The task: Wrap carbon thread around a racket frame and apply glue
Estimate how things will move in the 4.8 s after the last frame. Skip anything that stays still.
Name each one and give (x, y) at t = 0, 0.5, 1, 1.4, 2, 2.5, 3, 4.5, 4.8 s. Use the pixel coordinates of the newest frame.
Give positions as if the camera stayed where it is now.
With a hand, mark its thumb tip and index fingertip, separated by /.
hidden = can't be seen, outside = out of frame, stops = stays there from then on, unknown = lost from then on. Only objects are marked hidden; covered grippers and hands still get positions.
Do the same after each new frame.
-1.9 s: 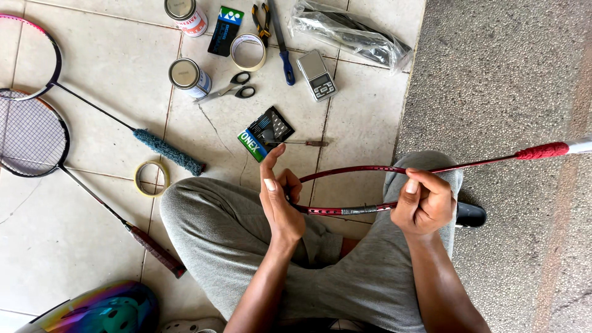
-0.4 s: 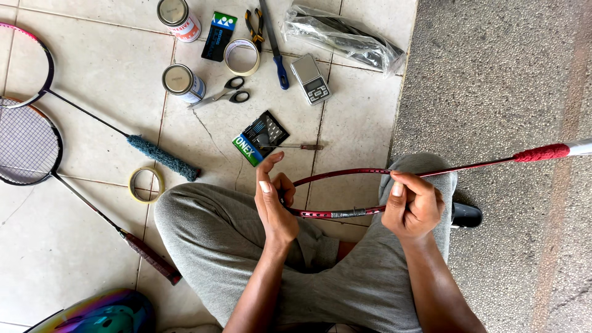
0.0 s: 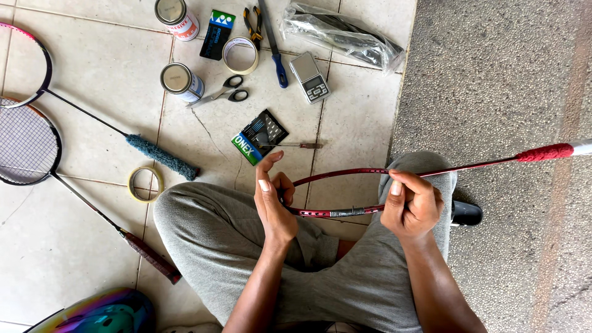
red unstrung badminton racket: (381, 172) (376, 190) (384, 242) (384, 243) (361, 186) (317, 170) (331, 178) (393, 160) (393, 160)
left hand: (260, 181)/(280, 156) (253, 182)/(274, 165) (237, 171)/(266, 159) (234, 173)/(260, 160) (222, 202)/(247, 174) (209, 170)/(229, 159) (206, 148)/(217, 147) (322, 126)/(314, 104) (363, 119)/(377, 93)
right hand: (398, 179)/(391, 168) (399, 164)/(387, 153) (364, 154)/(359, 147) (358, 156)/(353, 149) (347, 189)/(351, 172) (312, 167)/(307, 159) (304, 149)/(303, 134) (419, 73)/(419, 67) (452, 67)/(449, 64)

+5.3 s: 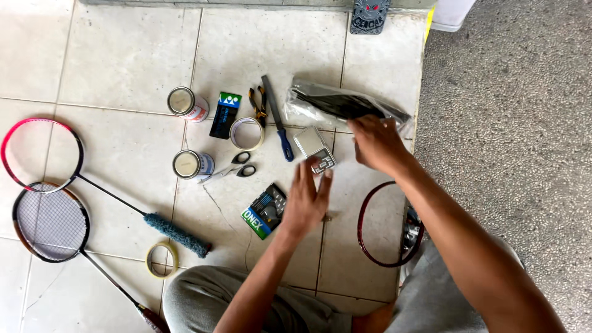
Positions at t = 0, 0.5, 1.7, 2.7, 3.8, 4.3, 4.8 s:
black carbon fiber strip: hidden hidden hidden (336, 123) (284, 253) (257, 251) (263, 226)
clear plastic bag of carbon fiber: (347, 106) (334, 114) (333, 114) (338, 123) stops
left hand: (329, 171)/(322, 159) (322, 166)/(330, 144) (334, 161)/(334, 147) (336, 145)/(334, 127) (284, 299)/(284, 283) (253, 301)/(252, 271) (266, 271)/(268, 255)
right hand: (360, 141)/(351, 129) (361, 120)/(356, 109) (353, 132)/(356, 139) (340, 127)/(338, 127) (283, 255)/(291, 224) (255, 249)/(261, 219) (256, 221)/(263, 194)

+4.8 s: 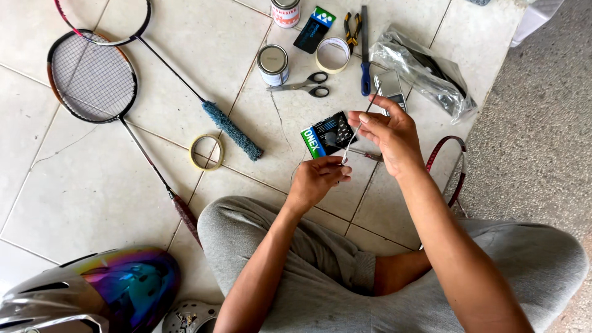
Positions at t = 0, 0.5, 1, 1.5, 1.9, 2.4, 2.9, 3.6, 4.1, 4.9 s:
black carbon fiber strip: (359, 128) (343, 122) (340, 125) (341, 128) (344, 127) (342, 128) (335, 141) (329, 161) (329, 170) (326, 189)
small screwdriver with brown handle: (363, 153) (354, 152) stops
left hand: (347, 171)/(345, 161) (330, 155)/(330, 154) (325, 153)/(326, 152) (327, 152)/(327, 155) (328, 152)/(328, 155) (328, 157)/(329, 159) (325, 167)/(327, 170) (323, 183)/(326, 187) (324, 195)/(327, 198) (326, 208)/(325, 210)
right hand: (360, 117)/(369, 97) (349, 116)/(364, 99) (348, 154)/(345, 147) (354, 156)/(349, 153) (343, 154)/(344, 149) stops

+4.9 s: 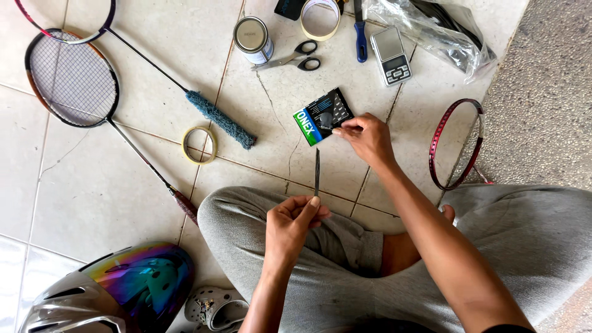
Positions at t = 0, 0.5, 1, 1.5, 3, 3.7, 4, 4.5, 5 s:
red unstrung badminton racket: (470, 155) (470, 155) (470, 155) (472, 164) (412, 215) (465, 214) (444, 238) (483, 221) (486, 220)
black carbon fiber strip: (317, 178) (376, 185) (504, 187) outside (480, 239) (441, 249) (445, 228) (448, 196) (448, 186)
small screwdriver with brown handle: (347, 130) (364, 137) stops
left hand: (318, 199)/(319, 200) (371, 213)/(373, 215) (474, 199)/(470, 209) (491, 95)/(483, 119) (392, 244)/(379, 247) (411, 290)/(383, 270) (425, 289)/(374, 271) (418, 275)/(374, 268) (424, 274)/(371, 269)
right hand: (336, 132)/(342, 126) (374, 191)/(374, 189) (542, 219)/(531, 171) outside (447, 244)/(471, 271) (417, 234)/(447, 271) (422, 203)/(447, 240) (435, 164)/(445, 175) (441, 149)/(443, 152)

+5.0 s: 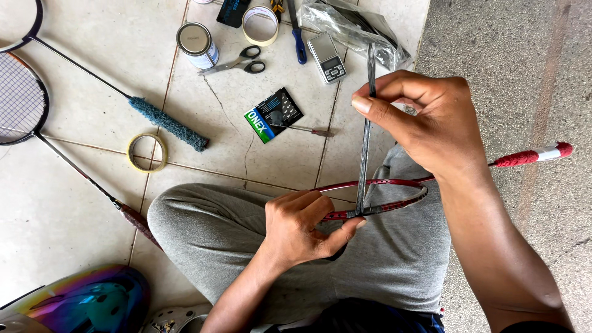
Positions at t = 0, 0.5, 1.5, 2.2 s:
red unstrung badminton racket: (416, 184) (417, 183) (425, 201) (432, 198)
black carbon fiber strip: (367, 132) (364, 138) (352, 185) (354, 185)
left hand: (362, 217)/(318, 223) (368, 231)/(320, 226) (366, 226)/(333, 228) (370, 224)/(370, 211)
right hand: (356, 100)/(358, 102) (354, 102)/(357, 102) (341, 168)/(344, 168) (337, 172)/(359, 176)

